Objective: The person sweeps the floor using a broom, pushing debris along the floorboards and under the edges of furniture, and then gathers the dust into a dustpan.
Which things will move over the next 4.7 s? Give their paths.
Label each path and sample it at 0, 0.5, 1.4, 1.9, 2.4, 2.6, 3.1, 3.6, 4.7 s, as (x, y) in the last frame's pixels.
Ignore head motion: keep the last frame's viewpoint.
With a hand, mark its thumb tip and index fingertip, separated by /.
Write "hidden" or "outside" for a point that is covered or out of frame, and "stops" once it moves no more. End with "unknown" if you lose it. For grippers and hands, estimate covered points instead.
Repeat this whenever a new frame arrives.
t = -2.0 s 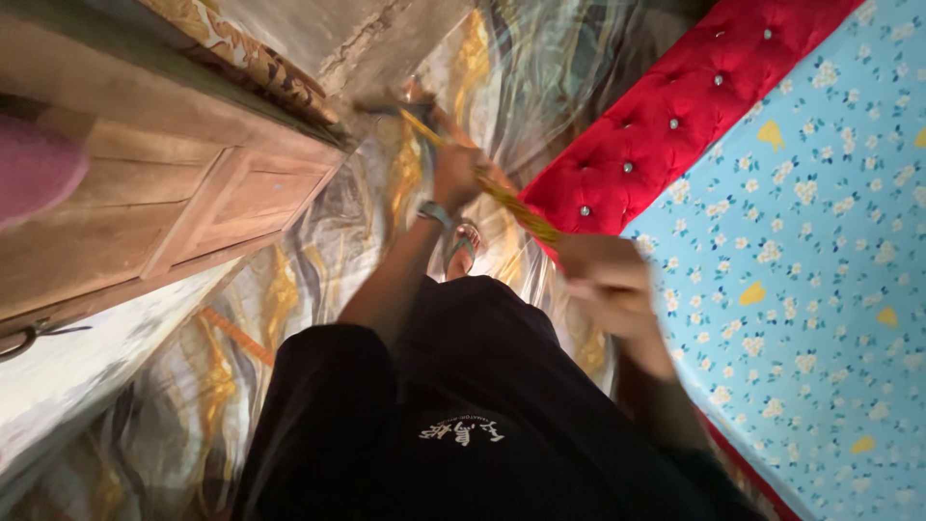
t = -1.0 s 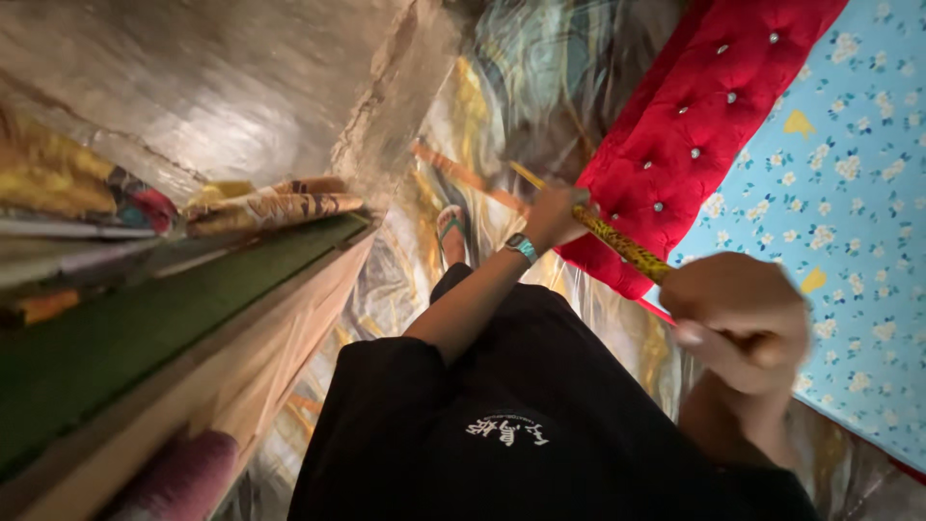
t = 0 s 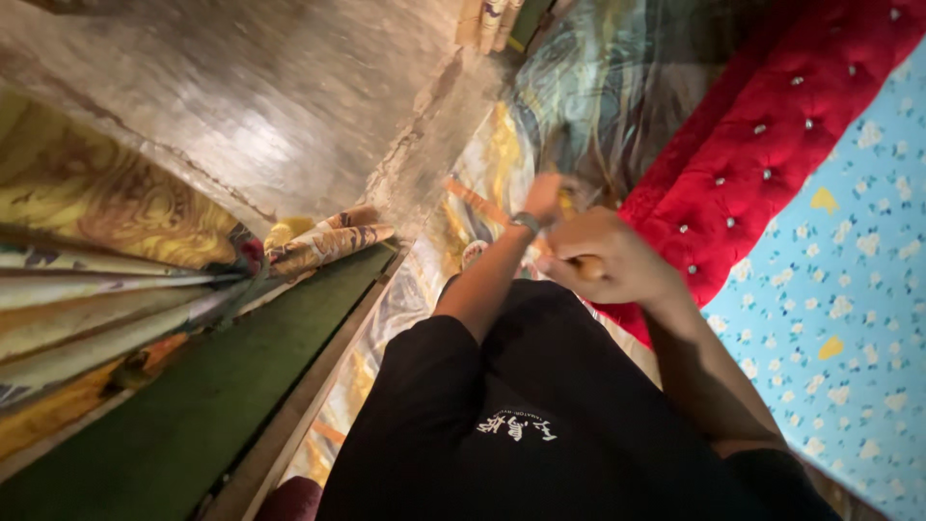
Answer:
broom with yellow leopard-print handle: (567, 205) (496, 145) (494, 114) (493, 98) (526, 99) (501, 75) (521, 55) outside outside
left hand: (577, 202)/(576, 186) (508, 123)/(493, 134) (475, 109)/(474, 126) (474, 96)/(473, 111) (525, 102)/(521, 120) (492, 75)/(488, 93) (513, 69)/(516, 88) outside/(505, 13) (525, 2)/(520, 29)
right hand: (545, 263)/(561, 267) (592, 266)/(636, 239) (631, 70)/(658, 15) (602, 53)/outside outside (606, 20)/outside outside outside outside

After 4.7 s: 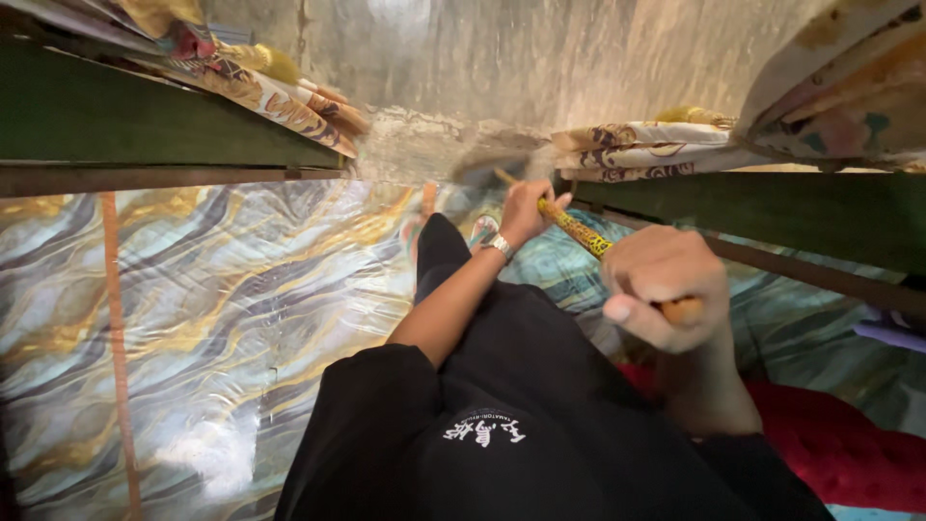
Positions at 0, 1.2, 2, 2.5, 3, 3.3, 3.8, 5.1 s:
broom with yellow leopard-print handle: (557, 216) outside outside outside outside outside outside outside
left hand: (568, 198)/(546, 204) outside outside outside outside outside outside outside
right hand: (610, 302)/(669, 306) outside outside outside outside outside outside outside

